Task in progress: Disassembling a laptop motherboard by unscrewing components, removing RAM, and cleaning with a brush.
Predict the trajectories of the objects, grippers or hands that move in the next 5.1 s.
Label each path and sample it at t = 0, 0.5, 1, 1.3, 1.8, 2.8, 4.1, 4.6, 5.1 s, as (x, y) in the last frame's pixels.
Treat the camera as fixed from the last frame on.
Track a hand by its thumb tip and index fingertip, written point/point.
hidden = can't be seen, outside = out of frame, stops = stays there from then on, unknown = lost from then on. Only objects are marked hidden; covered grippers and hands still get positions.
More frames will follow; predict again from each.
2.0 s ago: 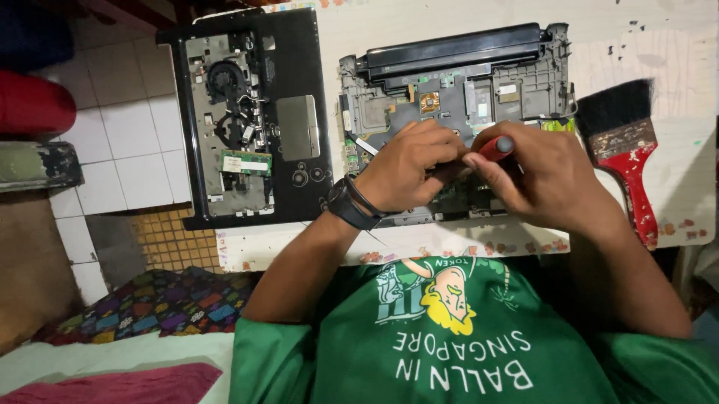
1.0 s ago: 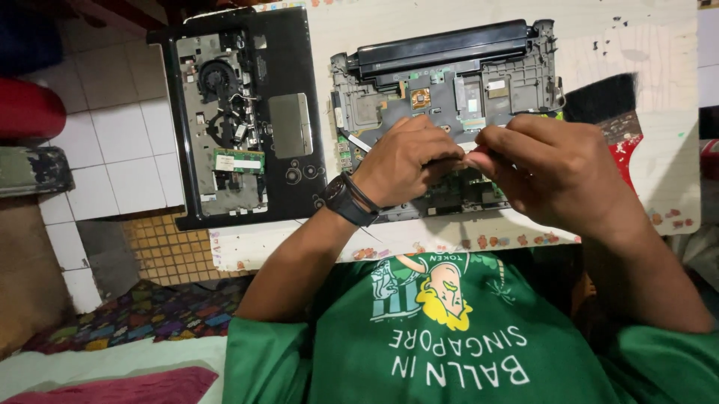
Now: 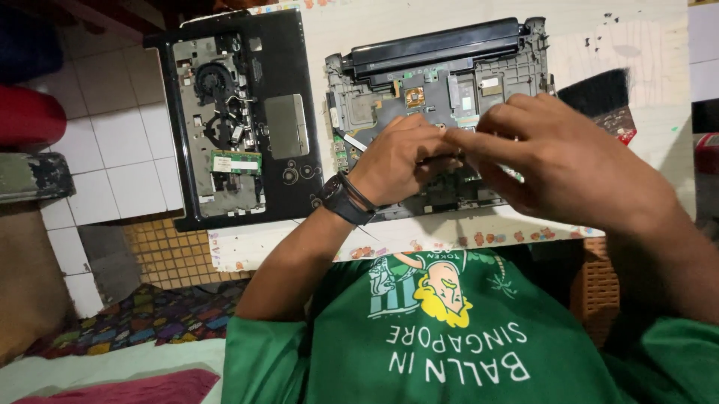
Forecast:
red-handled screwdriver: hidden hidden (467, 147) (467, 148) (467, 149) (473, 145) (478, 147) (630, 74) (660, 75)
left hand: (454, 164)/(448, 161) (455, 167)/(454, 161) (456, 163)/(459, 152) (457, 165)/(461, 156) (456, 165)/(454, 157) (460, 164)/(455, 154) (440, 156)/(459, 141) (451, 161)/(461, 143) (456, 162)/(461, 143)
right hand: (477, 173)/(447, 140) (480, 169)/(463, 140) (474, 173)/(470, 125) (485, 169)/(457, 140) (479, 180)/(458, 126) (471, 152)/(482, 130) (479, 156)/(468, 125) (625, 83)/(649, 65) (671, 81)/(697, 73)

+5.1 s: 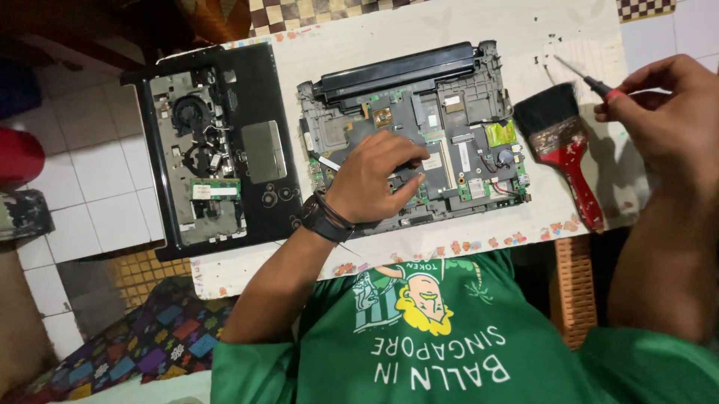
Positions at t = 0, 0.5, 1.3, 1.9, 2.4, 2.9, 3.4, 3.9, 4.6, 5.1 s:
red-handled screwdriver: (600, 88) (594, 92) (581, 87) (578, 86) (579, 88) (579, 86) (583, 84) (582, 85) (595, 89) (572, 92)
left hand: (424, 177)/(427, 159) (422, 178)/(426, 158) (423, 179)/(427, 159) (423, 178)/(426, 158) (423, 178)/(427, 158) (423, 178)/(426, 158) (423, 178)/(426, 158) (423, 178)/(426, 158) (423, 179)/(426, 159) (413, 165)/(424, 155)
right hand: (610, 92)/(630, 84) (593, 101)/(596, 84) (589, 97)/(565, 63) (591, 93)/(559, 63) (590, 94)/(558, 64) (587, 95)/(569, 49) (590, 93)/(564, 57) (589, 93)/(561, 59) (594, 94)/(593, 53) (574, 103)/(578, 85)

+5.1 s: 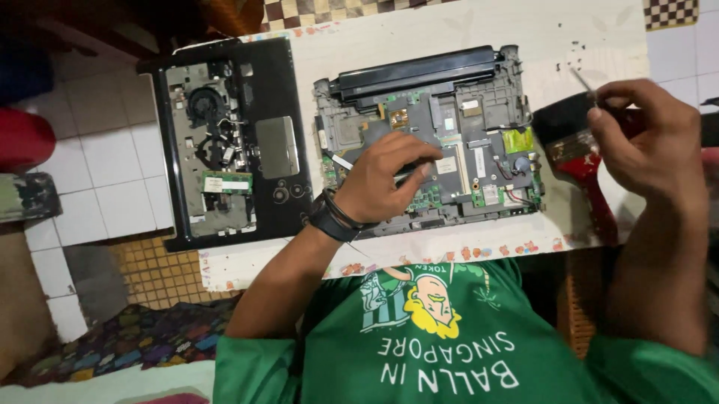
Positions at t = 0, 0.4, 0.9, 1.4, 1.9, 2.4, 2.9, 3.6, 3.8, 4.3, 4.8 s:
red-handled screwdriver: (594, 99) (526, 136) (464, 141) (444, 120) (442, 120) (438, 122) (433, 119) (431, 120) (438, 129) (436, 126) (437, 122)
left hand: (428, 166)/(440, 157) (413, 149)/(424, 138) (410, 154)/(421, 139) (411, 144)/(424, 134) (414, 143)/(424, 134) (420, 143)/(417, 140) (422, 143)/(425, 136) (419, 145)/(424, 132) (421, 145)/(423, 143) (423, 145)/(417, 142) (425, 145)/(415, 141)
right hand: (596, 110)/(601, 92) (535, 159)/(535, 138) (445, 148)/(458, 135) (420, 127)/(435, 118) (420, 129)/(433, 116) (420, 132)/(439, 104) (415, 122)/(425, 109) (417, 130)/(413, 91) (406, 135)/(441, 115) (417, 133)/(428, 99) (417, 134)/(426, 96)

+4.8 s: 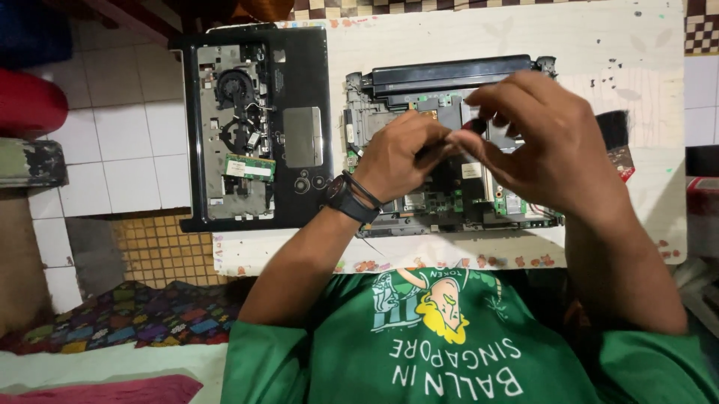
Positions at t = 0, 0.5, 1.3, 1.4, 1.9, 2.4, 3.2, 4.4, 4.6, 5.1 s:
red-handled screwdriver: (472, 129) (469, 127) (475, 133) (472, 131) (472, 127) (474, 128) (473, 130) (485, 170) (507, 163) (656, 112)
left hand: (455, 150)/(444, 145) (456, 154)/(454, 138) (456, 150)/(445, 144) (456, 151)/(452, 139) (457, 149)/(447, 142) (456, 149)/(451, 140) (449, 145)/(452, 137) (465, 168)/(466, 143) (471, 178)/(466, 118) (462, 193)/(462, 144)
right hand: (454, 139)/(468, 102) (469, 135)/(463, 102) (460, 139)/(463, 98) (466, 134)/(460, 102) (469, 135)/(461, 101) (473, 138)/(457, 101) (488, 138)/(469, 106) (481, 183)/(471, 156) (514, 177)/(498, 156) (655, 118)/(645, 85)

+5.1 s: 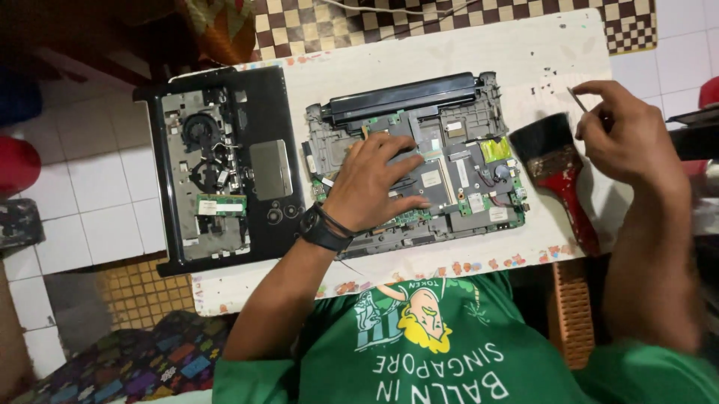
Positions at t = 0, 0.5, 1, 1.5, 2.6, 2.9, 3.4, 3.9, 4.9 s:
red-handled screwdriver: (589, 113) (581, 108) (578, 108) (579, 111) (582, 114) (582, 115) (577, 122) (552, 155) (460, 176)
tiny dark screw: (568, 89) (559, 87) (557, 90) (556, 90) (556, 90) (553, 92) hidden hidden hidden
left hand: (427, 206)/(420, 161) (426, 207)/(420, 162) (427, 207)/(421, 162) (427, 207)/(421, 162) (427, 207)/(420, 162) (427, 207)/(420, 163) (425, 209)/(422, 165) (423, 206)/(420, 170) (370, 202)/(367, 185)
right hand: (588, 119)/(576, 90) (582, 109)/(570, 88) (585, 112)/(562, 91) (586, 115)/(560, 90) (585, 119)/(562, 86) (586, 119)/(570, 84) (569, 137)/(568, 103) (556, 166)/(538, 125) (477, 180)/(443, 173)

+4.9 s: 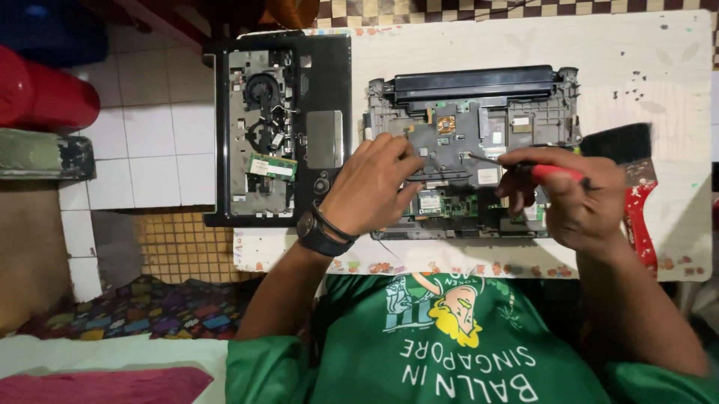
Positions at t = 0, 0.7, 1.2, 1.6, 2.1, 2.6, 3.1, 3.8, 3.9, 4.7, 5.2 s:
red-handled screwdriver: (530, 169) (494, 151) (491, 150) (483, 150) (474, 153) (472, 150) (464, 158) (461, 158) (462, 155) (463, 149) (465, 150)
left hand: (420, 185)/(420, 167) (415, 181)/(413, 178) (415, 181)/(413, 177) (413, 180)/(412, 176) (410, 179)/(410, 177) (409, 180)/(405, 181) (404, 182)/(410, 178) (404, 182)/(410, 177) (405, 182)/(410, 177) (410, 182)/(412, 176) (411, 183)/(412, 174)
right hand: (552, 175)/(508, 164) (471, 144)/(481, 152) (468, 144)/(477, 150) (463, 147)/(472, 150) (454, 154)/(461, 149) (448, 153)/(464, 141) (441, 165)/(458, 157) (440, 165)/(453, 163) (442, 162)/(451, 161) (457, 166)/(464, 135) (452, 155)/(457, 137)

